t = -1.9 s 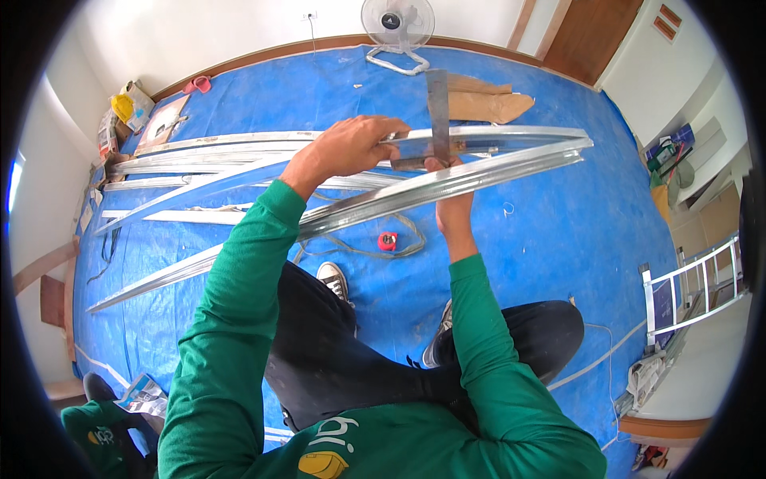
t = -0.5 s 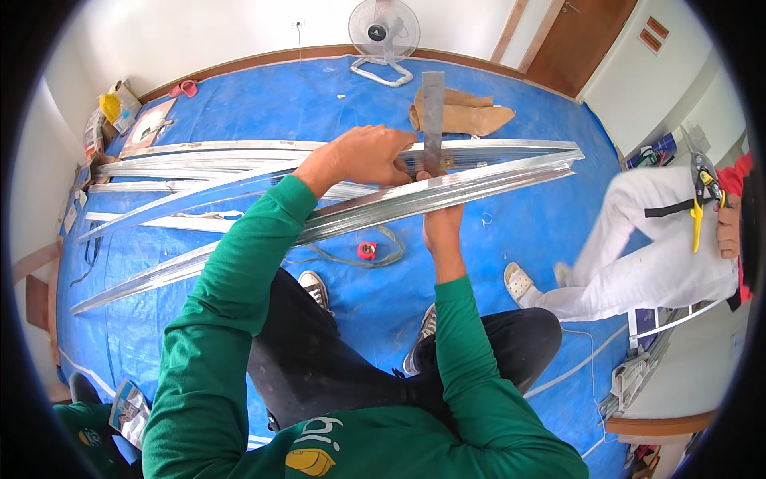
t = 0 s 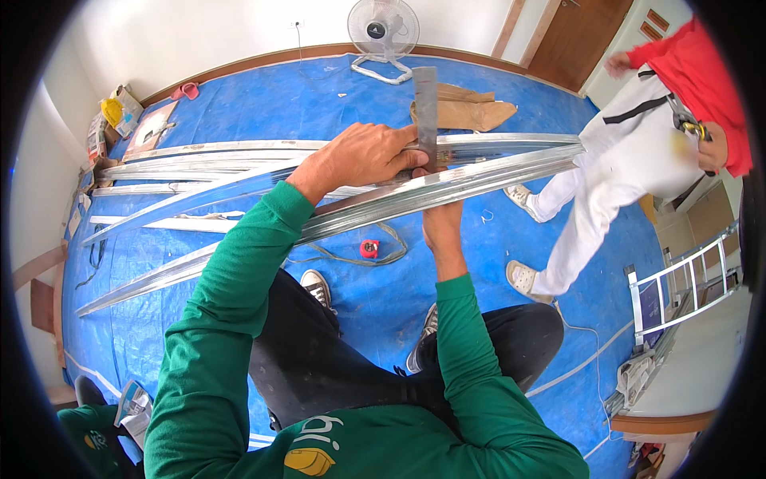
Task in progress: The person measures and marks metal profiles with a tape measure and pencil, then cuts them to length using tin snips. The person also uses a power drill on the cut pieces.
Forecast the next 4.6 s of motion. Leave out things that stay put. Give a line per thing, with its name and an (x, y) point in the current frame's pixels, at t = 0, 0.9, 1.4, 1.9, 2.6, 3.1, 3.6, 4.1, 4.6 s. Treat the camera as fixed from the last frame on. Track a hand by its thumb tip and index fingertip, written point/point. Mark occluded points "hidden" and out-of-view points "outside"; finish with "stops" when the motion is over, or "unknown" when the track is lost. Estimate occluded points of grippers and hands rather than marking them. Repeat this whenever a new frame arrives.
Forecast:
long folded silver metal profile: (359, 210) (358, 210) (361, 209) (371, 200) (360, 209) (358, 210) (363, 209) (350, 212) (365, 202)
steel try square: (426, 126) (430, 124) (432, 124) (428, 125) (432, 123) (432, 123) (431, 122) (430, 121) (424, 143)
yellow pencil: hidden hidden (502, 233) (416, 167) (418, 167) (417, 161) (423, 163) (416, 161) (480, 158)
left hand: (427, 158)/(407, 149) (427, 159)/(404, 151) (428, 154)/(417, 142) (428, 150)/(426, 134) (428, 154)/(424, 141) (429, 155)/(424, 142) (429, 156)/(422, 145) stops
right hand: (418, 174)/(425, 167) (420, 175)/(420, 171) (506, 211)/(495, 220) (498, 122)/(485, 122) (446, 167)/(440, 161) (447, 160)/(444, 157) (451, 159)/(447, 157) (448, 155)/(443, 155) (522, 121)/(504, 119)

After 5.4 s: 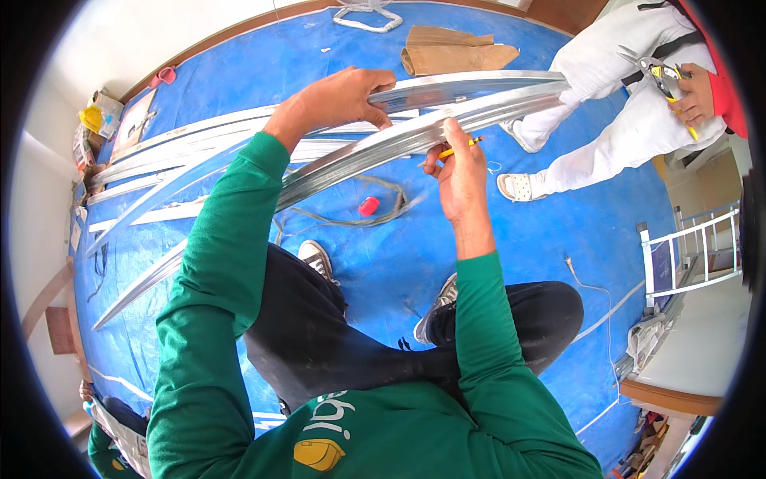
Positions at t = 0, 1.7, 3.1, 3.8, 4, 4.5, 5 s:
long folded silver metal profile: (359, 156) (346, 158) (352, 202) (367, 198) (356, 215) (355, 224) (357, 232)
yellow pencil: (458, 147) (428, 261) stops
yellow and black tin snips: (664, 79) hidden (548, 349) (542, 256) (493, 224) (462, 225) (462, 242)
left hand: (392, 120)/(386, 93) (401, 104)/(380, 85) (411, 152)/(397, 124) (432, 154)/(408, 126) (415, 162)/(401, 127) (386, 188)/(405, 140) (395, 199)/(409, 150)

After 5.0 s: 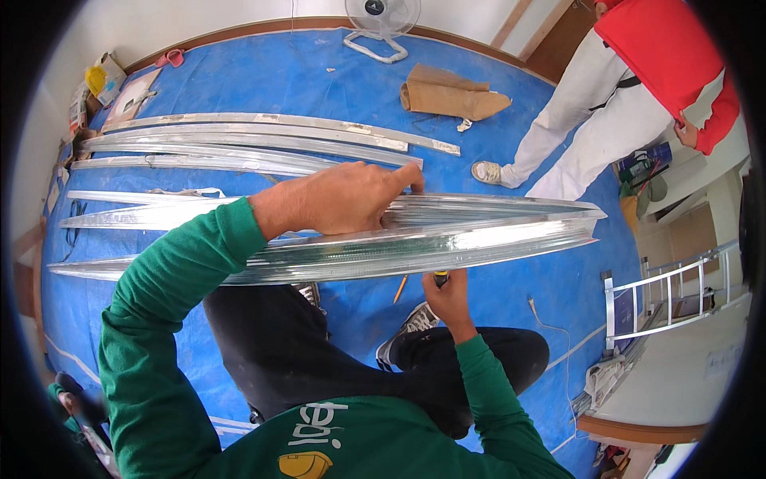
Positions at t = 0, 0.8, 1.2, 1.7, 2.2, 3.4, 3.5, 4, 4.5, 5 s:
long folded silver metal profile: (353, 257) (355, 251) (343, 232) (343, 223) (334, 239) (353, 264) (358, 262) (351, 223) (344, 223) (333, 232)
yellow and black tin snips: (442, 277) (447, 289) (455, 275) (450, 255) (441, 266) (441, 286) (440, 288) (408, 279) (406, 270) (414, 278)
left hand: (392, 232)/(410, 190) (370, 245)/(405, 194) (373, 261)/(418, 203) (369, 223)/(385, 190) (325, 261)/(332, 223) (397, 283)/(386, 275) (395, 282)/(388, 266) (394, 236)/(390, 216) (403, 234)/(389, 216) (415, 243)/(391, 228)
right hand: (424, 274)/(432, 254) (430, 306)/(438, 277) (461, 262)/(449, 239) (455, 237)/(453, 224) (442, 247)/(440, 240) (435, 272)/(436, 266) (433, 283)/(431, 275) (392, 306)/(400, 283) (393, 296)/(404, 269) (399, 302)/(411, 277)

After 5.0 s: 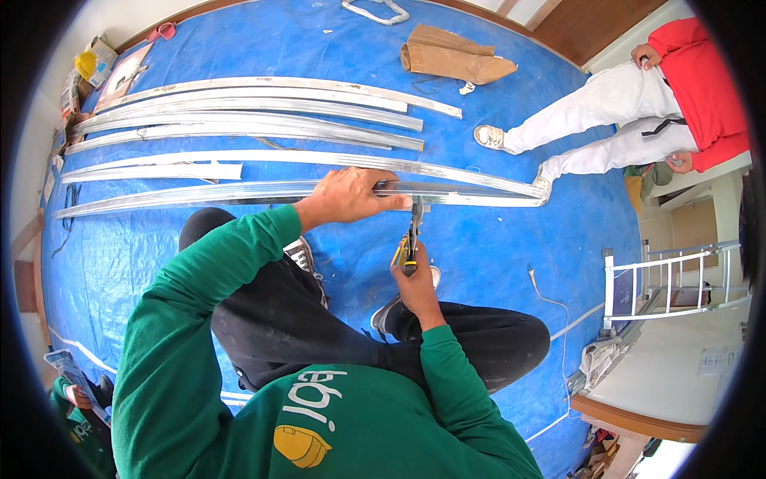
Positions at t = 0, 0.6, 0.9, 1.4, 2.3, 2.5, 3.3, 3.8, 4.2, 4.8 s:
long folded silver metal profile: (323, 192) (318, 188) (313, 186) (310, 182) (308, 182) (308, 182) (306, 176) (340, 167) (331, 187) (318, 195)
left hand: (410, 203)/(385, 188) (413, 205)/(385, 183) (412, 203)/(386, 178) (410, 202)/(386, 177) (414, 206)/(384, 181) (414, 206)/(384, 181) (408, 201)/(391, 159) (395, 195)/(390, 162) (394, 217)/(398, 179) (385, 222)/(405, 184)
right hand: (394, 267)/(407, 240) (392, 264)/(412, 235) (388, 263)/(412, 234) (392, 265)/(405, 240) (392, 265)/(406, 237) (393, 263)/(406, 238) (390, 268)/(400, 244) (391, 261)/(408, 228) stops

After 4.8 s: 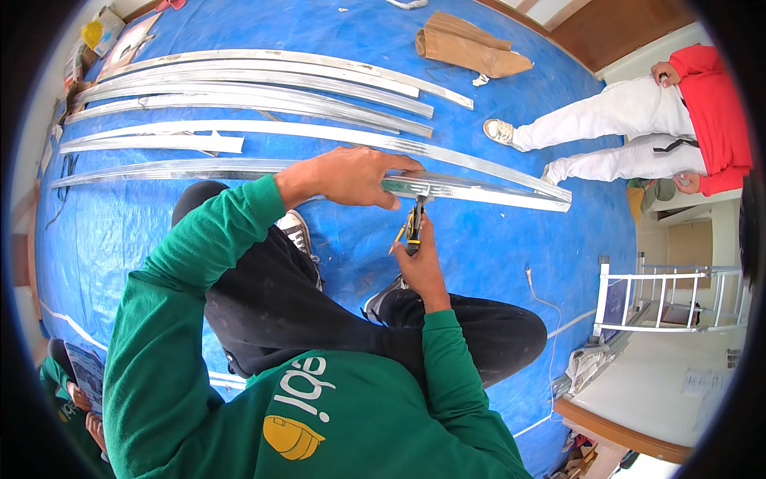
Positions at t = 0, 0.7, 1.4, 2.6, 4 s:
right hand: (397, 245)/(417, 212) (401, 250)/(424, 213) (398, 245)/(423, 211) (396, 247)/(423, 211) (407, 241)/(432, 207)

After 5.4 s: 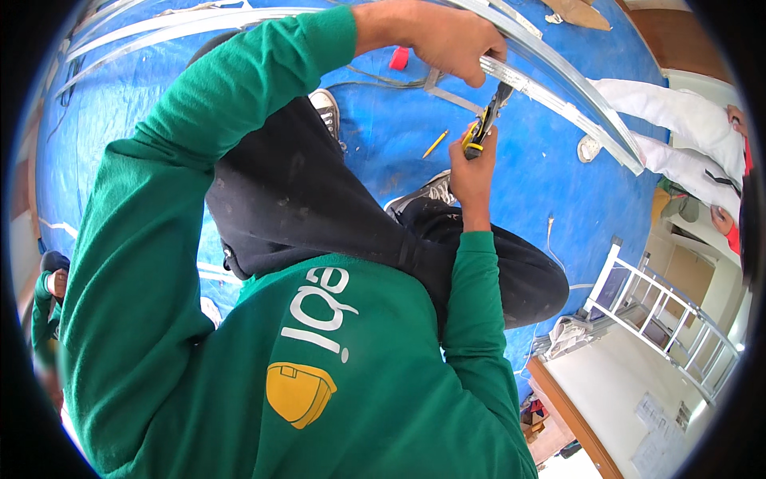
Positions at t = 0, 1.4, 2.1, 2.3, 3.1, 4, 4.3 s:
long folded silver metal profile: (419, 30) (333, 27) (259, 35) (287, 46) (305, 64) outside (409, 10)
yellow and black tin snips: (483, 125) (408, 148) stops
left hand: (475, 77)/(491, 62) (425, 82)/(415, 73) (365, 8)/outside (135, 18)/(113, 47) unknown
right hand: (453, 142)/(468, 126) (460, 123)/(472, 98) (480, 86)/(507, 95) (480, 100)/(498, 104) (423, 129)/(428, 114) (521, 111)/(493, 122) (566, 161)/(543, 145)

